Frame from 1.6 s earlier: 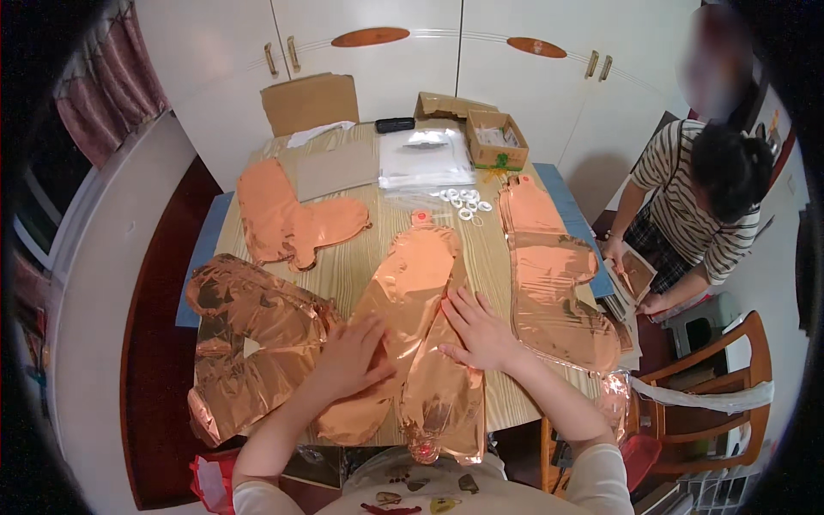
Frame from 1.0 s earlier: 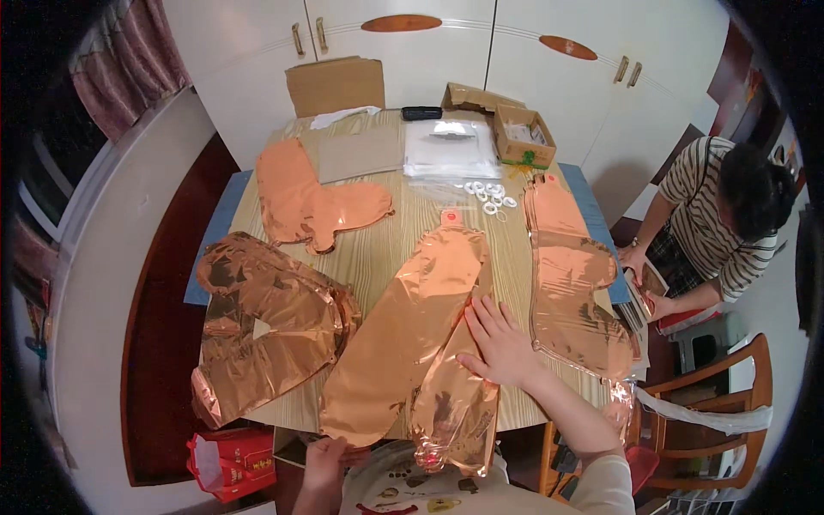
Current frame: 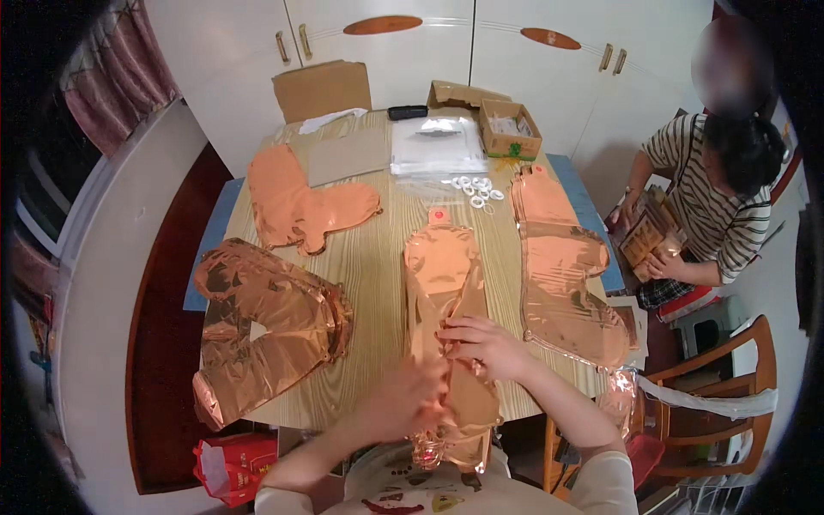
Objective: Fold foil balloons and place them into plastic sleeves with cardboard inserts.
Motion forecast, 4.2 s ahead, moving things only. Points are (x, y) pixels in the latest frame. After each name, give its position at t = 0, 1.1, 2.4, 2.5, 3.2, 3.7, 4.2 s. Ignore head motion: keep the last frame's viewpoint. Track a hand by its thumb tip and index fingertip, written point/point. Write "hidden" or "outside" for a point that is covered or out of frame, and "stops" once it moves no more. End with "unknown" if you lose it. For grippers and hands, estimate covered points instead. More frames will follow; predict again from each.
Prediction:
left hand: (441, 417)/(442, 388) (423, 316)/(417, 267) (410, 396)/(428, 315) (410, 401)/(430, 318) (435, 344)/(424, 277) (421, 336)/(411, 258) (418, 338)/(412, 257)
right hand: (469, 365)/(453, 357) (465, 366)/(461, 362) (471, 373)/(453, 371) (472, 374)/(453, 370) (474, 375)/(450, 371) (475, 370)/(450, 369) (433, 393)/(416, 375)

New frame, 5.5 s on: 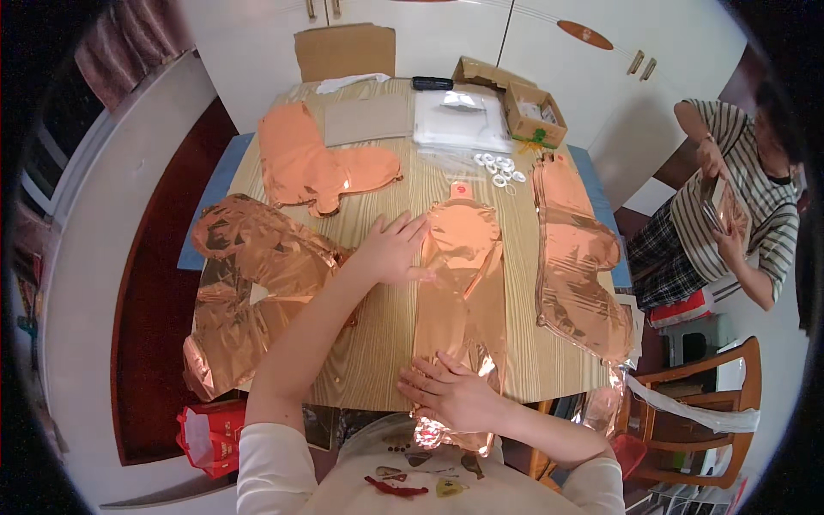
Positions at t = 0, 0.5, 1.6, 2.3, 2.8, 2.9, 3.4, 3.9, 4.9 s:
rose gold foil balloon with red valve: (461, 315) (464, 313) (449, 303) (451, 295) (450, 293) (449, 291) (447, 291) (430, 293) (432, 293)
left hand: (430, 279)/(420, 220) (443, 330)/(442, 269) (427, 299)/(407, 238) (428, 303)/(412, 244) (428, 305)/(413, 243) (427, 302)/(413, 241) (428, 304)/(412, 244) (436, 302)/(417, 244) (435, 303)/(417, 248)
right hand: (419, 413)/(402, 385) (419, 412)/(401, 384) (466, 299)/(469, 264) (451, 215)/(451, 192) (455, 212)/(451, 190) (460, 198)/(456, 179) (395, 158)/(386, 143) (357, 145)/(359, 138) (361, 143)/(364, 144)

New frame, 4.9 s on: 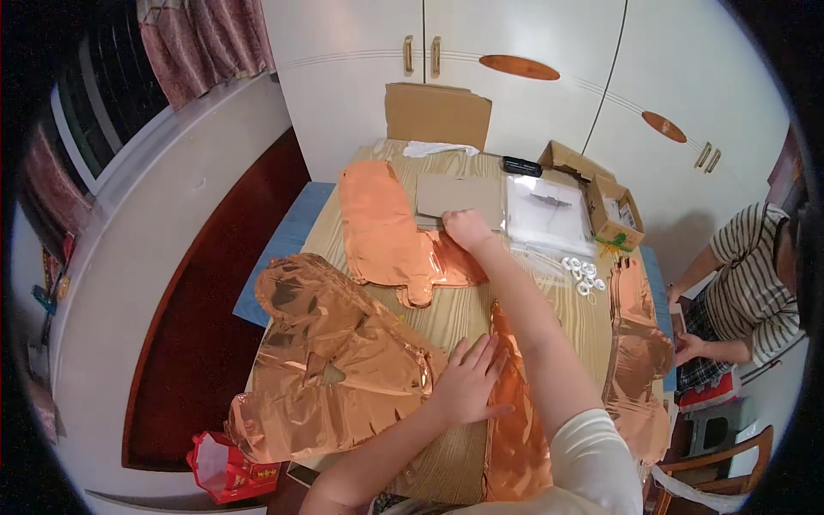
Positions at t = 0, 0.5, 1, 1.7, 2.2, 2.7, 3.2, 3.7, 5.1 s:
rose gold foil balloon with red valve: (515, 402) (516, 399) (519, 402) (526, 453) (520, 474) (515, 464) (515, 460) (512, 462) (508, 488)
grey cardboard insert: (460, 200) (460, 199) (464, 197) (555, 379) (529, 391) (530, 392) (532, 392) (534, 395) (481, 403)
left hand: (511, 406)/(501, 351) (514, 406)/(502, 350) (512, 406)/(505, 349) (488, 355)/(491, 325) (503, 417)/(520, 388) (503, 421)/(524, 394) (506, 420)/(526, 396) (503, 423)/(529, 401) (457, 506)/(482, 458)
right hand: (449, 223)/(451, 223) (440, 228)/(444, 214) (446, 212)/(449, 207) (551, 420)/(543, 405) (530, 449)/(527, 434) (550, 463)/(553, 449) (549, 466)/(551, 455) (544, 508)/(543, 479) (544, 500)/(552, 456)

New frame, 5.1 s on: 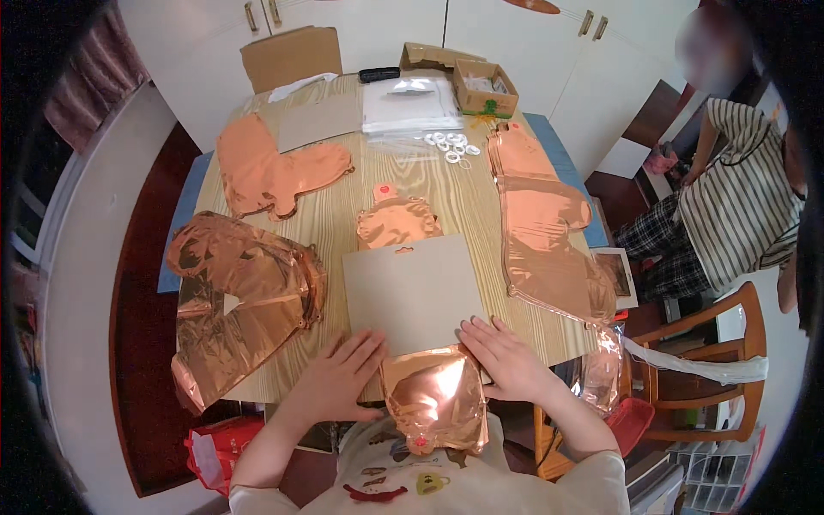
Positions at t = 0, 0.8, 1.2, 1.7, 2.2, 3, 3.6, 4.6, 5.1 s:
rose gold foil balloon with red valve: (431, 380) (424, 316) (418, 298) (415, 295) (413, 295) (410, 293) (410, 293) (409, 286) (410, 284)
left hand: (382, 409)/(386, 349) (383, 355)/(380, 340) (387, 345)/(376, 337) (386, 337)/(372, 335) (382, 328)/(370, 317) (378, 329)/(375, 319) (377, 329)/(372, 321) (449, 404)/(440, 344) (449, 401)/(440, 344)
right hand: (482, 388)/(464, 332) (463, 335)/(470, 324) (461, 332)/(469, 321) (454, 322)/(468, 316) (454, 317)/(467, 301) (457, 314)/(458, 304) (456, 319)/(461, 310) (440, 281)/(449, 258) (439, 263)/(440, 258)

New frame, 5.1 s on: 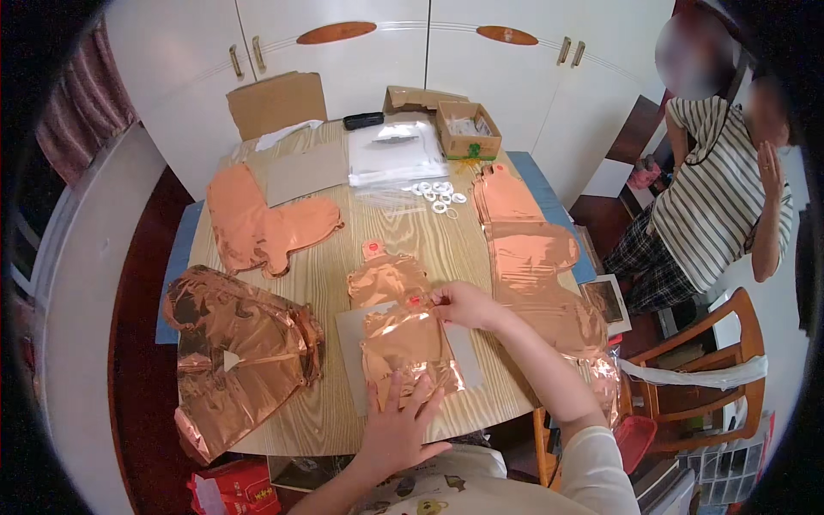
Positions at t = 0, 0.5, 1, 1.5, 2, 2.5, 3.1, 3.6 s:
rose gold foil balloon with red valve: (403, 337) (397, 339) (399, 348) stops
grey cardboard insert: (352, 354) (352, 354) (352, 354) (352, 354) (343, 371) (345, 378) (452, 239) (457, 274)
left hand: (450, 445)/(437, 393) (445, 443)/(440, 392) (445, 459)/(438, 407) (454, 463)/(443, 410) stops
right hand: (430, 315)/(431, 309) (422, 365)/(418, 321) (420, 353)/(429, 305) (436, 404)/(445, 331) (433, 356)/(449, 308) (436, 316)/(443, 302) (543, 221)/(540, 214) (523, 252)/(524, 239)

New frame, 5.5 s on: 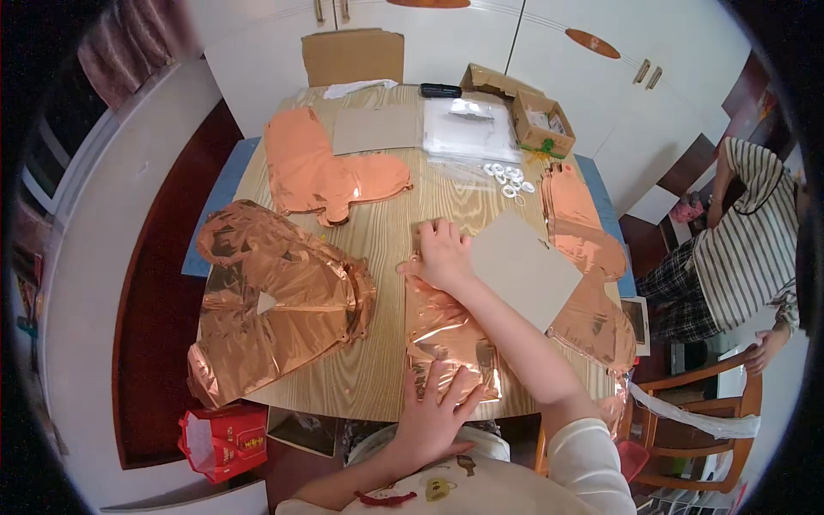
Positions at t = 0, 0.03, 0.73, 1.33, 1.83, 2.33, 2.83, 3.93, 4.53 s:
rose gold foil balloon with red valve: (447, 328) (447, 327) (457, 331) (463, 326) (467, 290) (467, 290) (457, 289) (454, 270) (462, 283)
grey cardboard insert: (525, 268) (525, 268) (504, 271) (537, 240) (459, 382) (446, 395) (451, 381) (457, 366) (457, 367)
left hand: (466, 444)/(481, 388) (466, 444)/(481, 387) (467, 445)/(476, 388) (468, 442)/(476, 386) (381, 433)/(362, 406) (447, 424)/(447, 386) (460, 412)/(456, 365) (469, 396)/(471, 350) (469, 395)/(473, 350)
right hand: (405, 270)/(421, 227) (407, 266)/(423, 224) (506, 254)/(535, 236) (569, 197)/(578, 201) (460, 329)/(472, 320) (443, 325)/(456, 307) (478, 305)/(484, 286) (464, 292)/(462, 266) (478, 305)/(475, 288)

